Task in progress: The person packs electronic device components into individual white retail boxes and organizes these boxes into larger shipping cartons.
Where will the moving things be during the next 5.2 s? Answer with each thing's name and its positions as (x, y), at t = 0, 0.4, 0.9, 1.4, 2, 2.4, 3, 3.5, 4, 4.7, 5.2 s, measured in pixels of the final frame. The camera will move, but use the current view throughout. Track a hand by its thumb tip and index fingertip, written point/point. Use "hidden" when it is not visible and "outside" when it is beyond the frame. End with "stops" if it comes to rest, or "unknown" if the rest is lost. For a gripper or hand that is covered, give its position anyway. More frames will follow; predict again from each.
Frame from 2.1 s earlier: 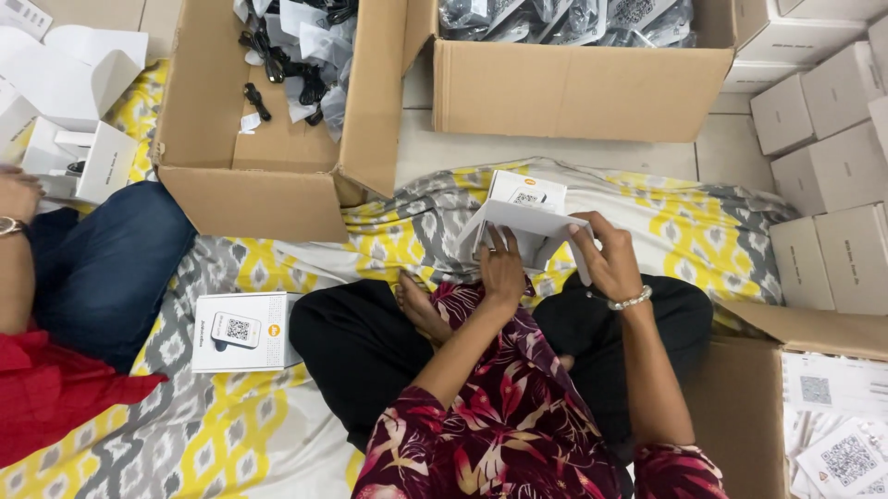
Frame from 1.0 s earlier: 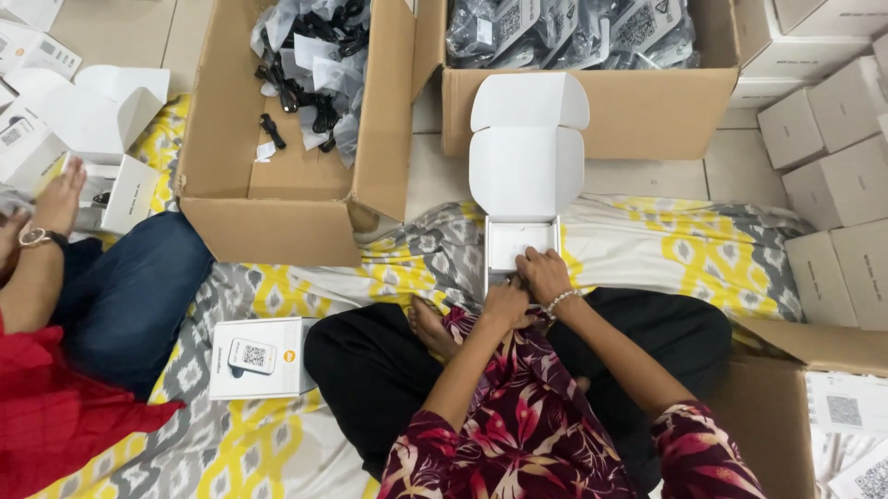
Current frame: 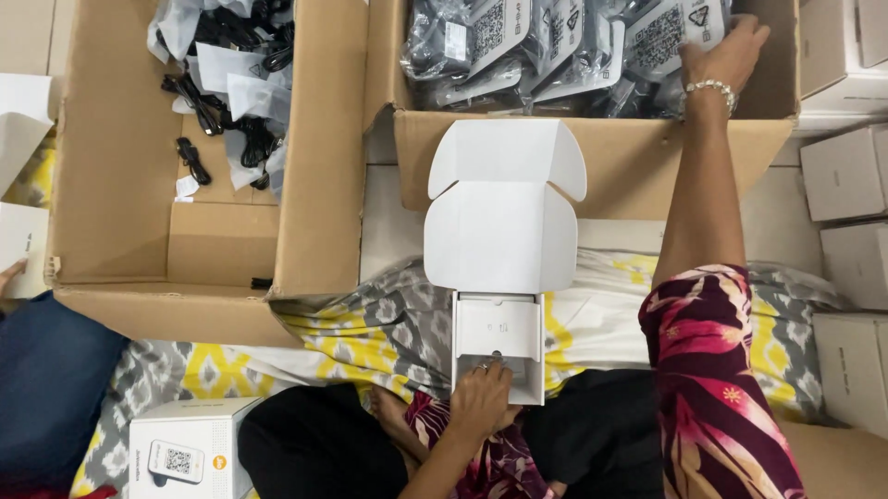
plastic-wrapped QR code device: (673, 33) (670, 8) (647, 187) (496, 418) (469, 466) (476, 474) (498, 456) (499, 343) (495, 345) (493, 335) (490, 334)
left hand: (519, 409)/(498, 379) (522, 407)/(494, 379) (535, 419)/(515, 363) (479, 448)/(472, 411) (454, 476)/(451, 444) (441, 488)/(451, 476) (477, 488)/(455, 445) (481, 343)/(466, 321) (476, 343)/(459, 322) (491, 378)/(490, 342) (492, 377)/(485, 341)
right hand: (687, 41)/(732, 22) (673, 54)/(671, 27) (688, 241)/(719, 232) (503, 463)/(497, 439) outside outside/(488, 481) (511, 460)/(515, 447) (519, 341)/(532, 369) (509, 349)/(533, 357) (498, 384)/(506, 346) (509, 384)/(516, 348)

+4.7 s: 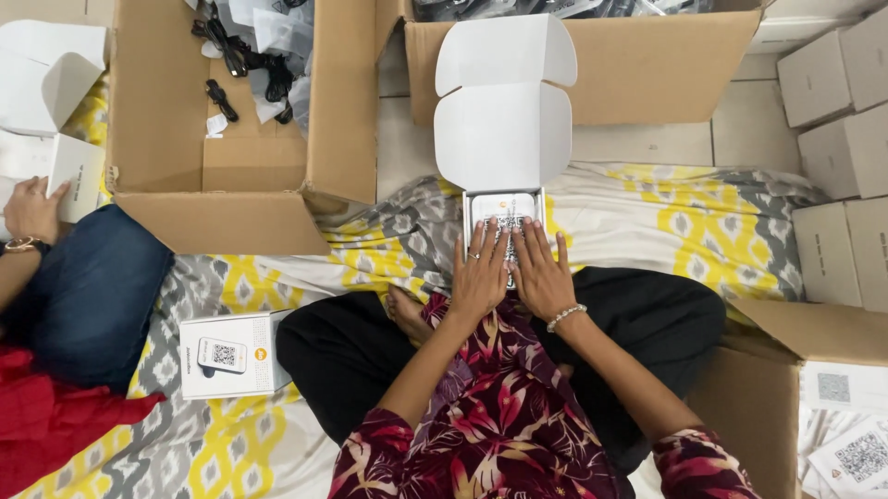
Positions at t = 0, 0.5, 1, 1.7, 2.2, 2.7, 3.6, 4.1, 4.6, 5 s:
white retail box: (502, 208) (502, 208) (502, 208) (502, 208) (502, 208) (502, 208) (510, 217) (535, 226) (528, 233) (526, 236)
QR code card: hidden hidden outside outside (773, 392) (497, 276) (516, 284) stops
left hand: (505, 263)/(503, 229) (505, 265)/(498, 230) (636, 335)/(653, 321) (700, 447)/(710, 444) (638, 349)/(614, 298) (492, 265)/(480, 238) (465, 172)/(420, 149) (488, 237)/(454, 208) (480, 255)/(458, 221) (515, 295)/(469, 243)
right hand: (512, 263)/(518, 227) (522, 265)/(527, 233) outside outside (747, 324)/(776, 298) (497, 232)/(505, 198) (561, 155)/(576, 148) (565, 219)/(570, 222) (557, 234)/(561, 235) (551, 235)/(557, 225)

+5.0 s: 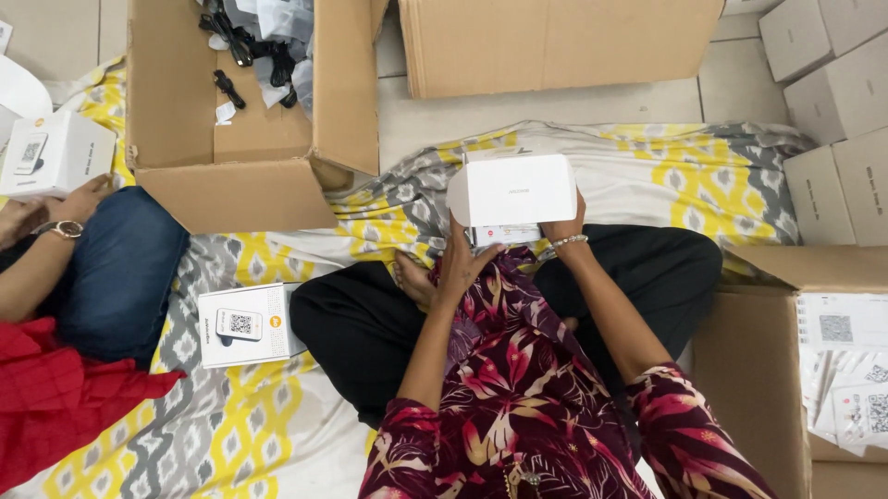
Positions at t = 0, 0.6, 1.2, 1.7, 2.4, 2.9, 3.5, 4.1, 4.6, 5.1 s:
white retail box: (515, 197) (514, 198) (506, 191) (496, 216) (505, 217) (492, 186) (483, 169) (482, 180) (539, 224) (703, 144)
left hand: (505, 248)/(458, 202) (501, 241)/(468, 214) (493, 230)/(457, 208) (461, 290)/(439, 259) (474, 229)/(466, 217) (432, 155)/(454, 143) (441, 183)/(441, 149) (462, 227)/(453, 182) (502, 265)/(522, 265) (585, 247)/(585, 213)
right hand: (537, 191)/(543, 181) (533, 189)/(544, 170) (557, 144)/(551, 138) (489, 234)/(491, 224) (519, 213)/(538, 183) (533, 149)/(528, 138) (505, 181)/(516, 145) (510, 208)/(509, 171) (586, 227)/(569, 231) (719, 173)/(707, 172)

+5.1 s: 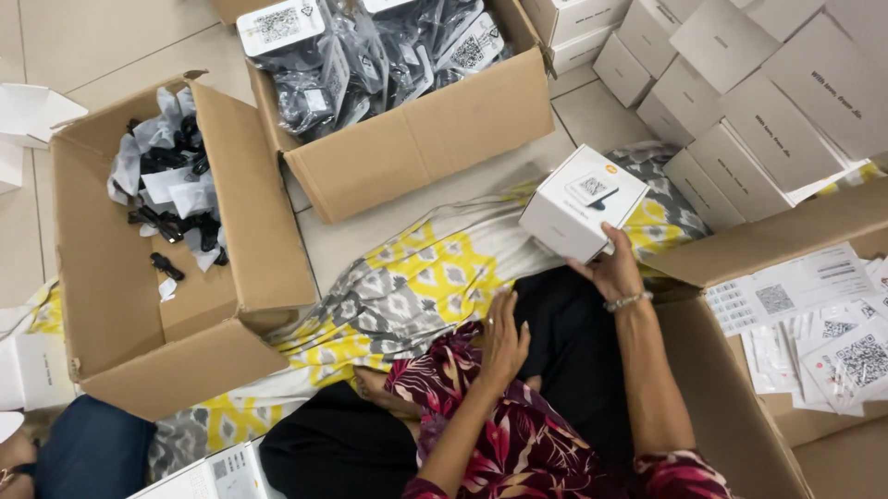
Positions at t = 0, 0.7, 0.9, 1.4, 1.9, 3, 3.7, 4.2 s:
white retail box: (583, 204) (596, 88) (597, 87) (607, 95) (607, 95) (607, 95) (615, 81) (603, 73)
left hand: (521, 322)/(508, 291) (514, 333)/(511, 315) (517, 335)/(514, 317) (525, 337)/(520, 320) (525, 339)/(520, 323) (530, 335)/(525, 316) stops
right hand: (606, 225)/(602, 219) (585, 114)/(606, 123) (591, 113)/(608, 126) (559, 132)/(552, 132) (538, 123)/(537, 125) (545, 168)/(552, 165) (569, 107)/(552, 74) (585, 85)/(614, 58)

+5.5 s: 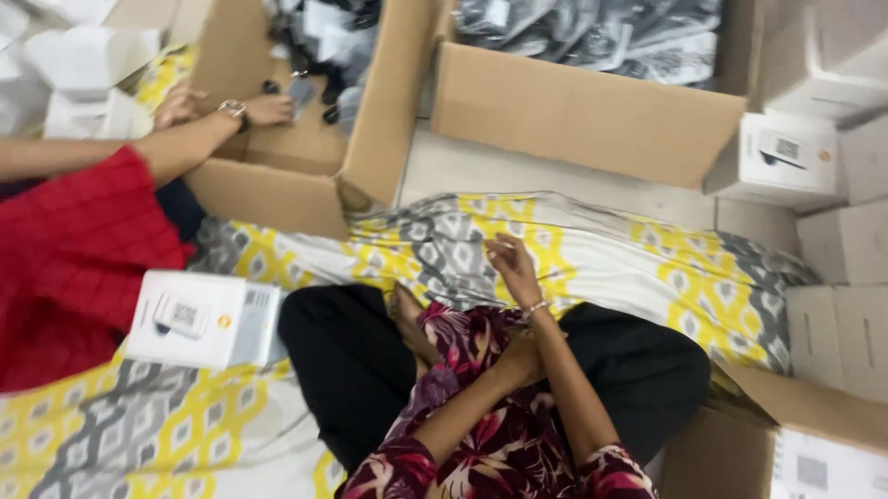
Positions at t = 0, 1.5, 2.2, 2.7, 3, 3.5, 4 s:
white retail box: (186, 319) (461, 261) (509, 266) (515, 287) (513, 281) (518, 274) (517, 261)
left hand: (550, 351)/(548, 328) (396, 320)/(364, 285) (470, 307)/(478, 310) (464, 339)/(485, 323) (477, 360)/(492, 331) (508, 357)/(514, 321) (519, 324)/(519, 296)
right hand: (496, 250)/(501, 232) (492, 255)/(482, 241) (507, 274)/(492, 259) (524, 319)/(502, 295) (506, 367)/(494, 320) (528, 349)/(509, 315) (526, 313)/(527, 301)

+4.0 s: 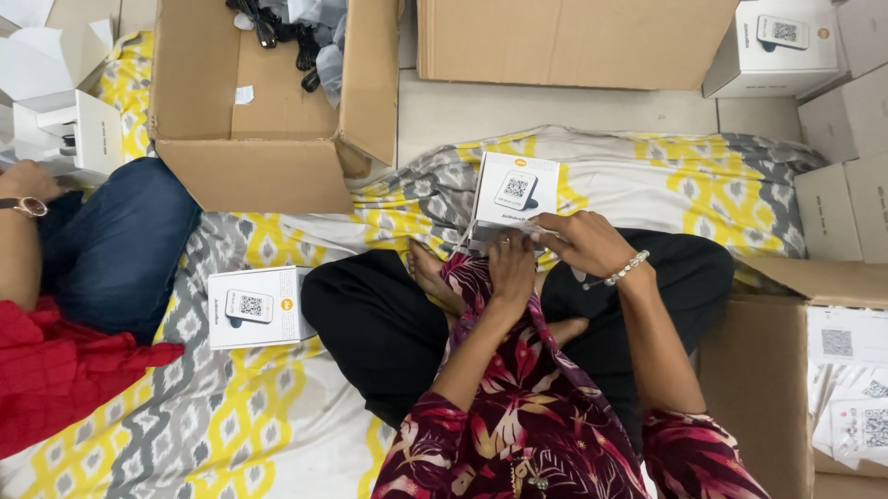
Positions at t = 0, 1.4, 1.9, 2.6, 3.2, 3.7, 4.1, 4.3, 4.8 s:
white retail box: (513, 201) (507, 200) (508, 188) (506, 164) (505, 164) (512, 183) (498, 202) stops
plastic-wrapped QR code device: hidden hidden hidden hidden hidden outside (550, 236) (511, 295) (494, 312)
left hand: (527, 259)/(523, 233) (523, 274)/(506, 254) (503, 233)/(506, 211) (507, 223)/(512, 194) (507, 226)/(510, 198) (513, 237)/(515, 208) (523, 308)/(487, 244) (493, 297)/(477, 262) (476, 301)/(471, 314)
right hand: (538, 237)/(536, 228) (519, 224)/(513, 211) (526, 160)/(514, 140) outside outside (660, 9)/outside (571, 265)/(541, 235) (525, 319)/(517, 288) (514, 356)/(520, 321)

